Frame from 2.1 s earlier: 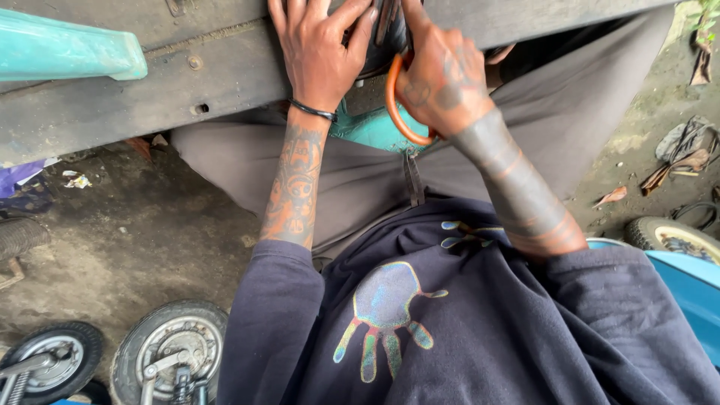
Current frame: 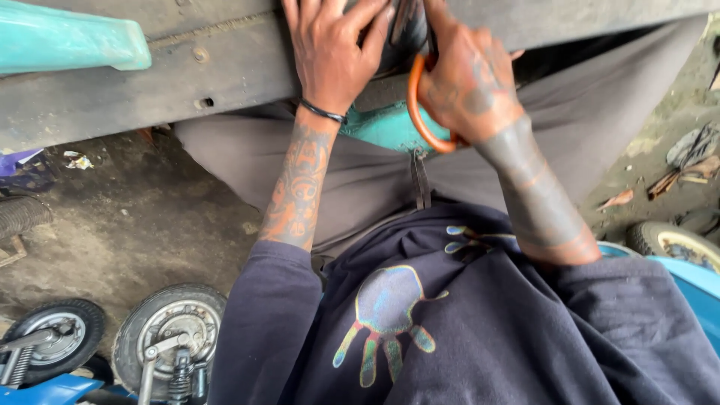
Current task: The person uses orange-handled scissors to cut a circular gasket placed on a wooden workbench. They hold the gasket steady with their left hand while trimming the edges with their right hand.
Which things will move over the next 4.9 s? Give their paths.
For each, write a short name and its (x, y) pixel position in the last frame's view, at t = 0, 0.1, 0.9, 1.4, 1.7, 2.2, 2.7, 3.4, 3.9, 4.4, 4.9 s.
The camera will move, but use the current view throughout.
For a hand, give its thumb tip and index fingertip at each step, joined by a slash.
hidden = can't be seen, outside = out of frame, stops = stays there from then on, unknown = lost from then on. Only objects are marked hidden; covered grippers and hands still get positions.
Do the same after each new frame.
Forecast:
orange-handled scissors: (429, 79) (428, 77) (431, 69) (429, 77) (426, 71) (432, 76) (425, 83) (418, 82) (447, 70) (471, 62) (476, 58)
left hand: (384, 8)/outside outside/(381, 9) (384, 2)/(370, 32) (385, 2)/(373, 31) (387, 1)/(380, 21) (386, 5)/(373, 29) (387, 6)/(382, 21) (387, 1)/(387, 8) (386, 0)/outside stops
right hand: (433, 61)/(423, 12) (430, 62)/(430, 28) (436, 58)/(434, 28) (436, 68)/(434, 18) (435, 60)/(436, 21) (436, 62)/(437, 18) (427, 65)/(435, 16) (428, 75)/outside (435, 56)/outside (470, 55)/outside (475, 46)/outside

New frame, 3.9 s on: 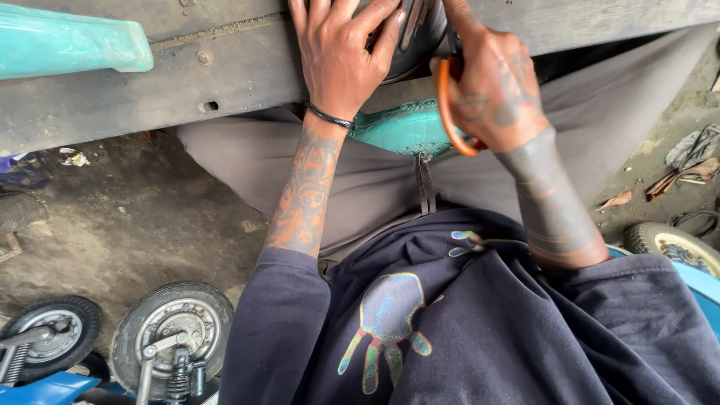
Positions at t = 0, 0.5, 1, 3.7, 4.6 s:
orange-handled scissors: (454, 79) (480, 72) (486, 69) (465, 115) (452, 118)
dark circular gasket plate: (397, 26) (394, 20) (395, 20) hidden outside
right hand: (443, 64)/outside (479, 65)/(443, 7) (485, 56)/outside (440, 126)/(428, 66) (435, 112)/(451, 92)

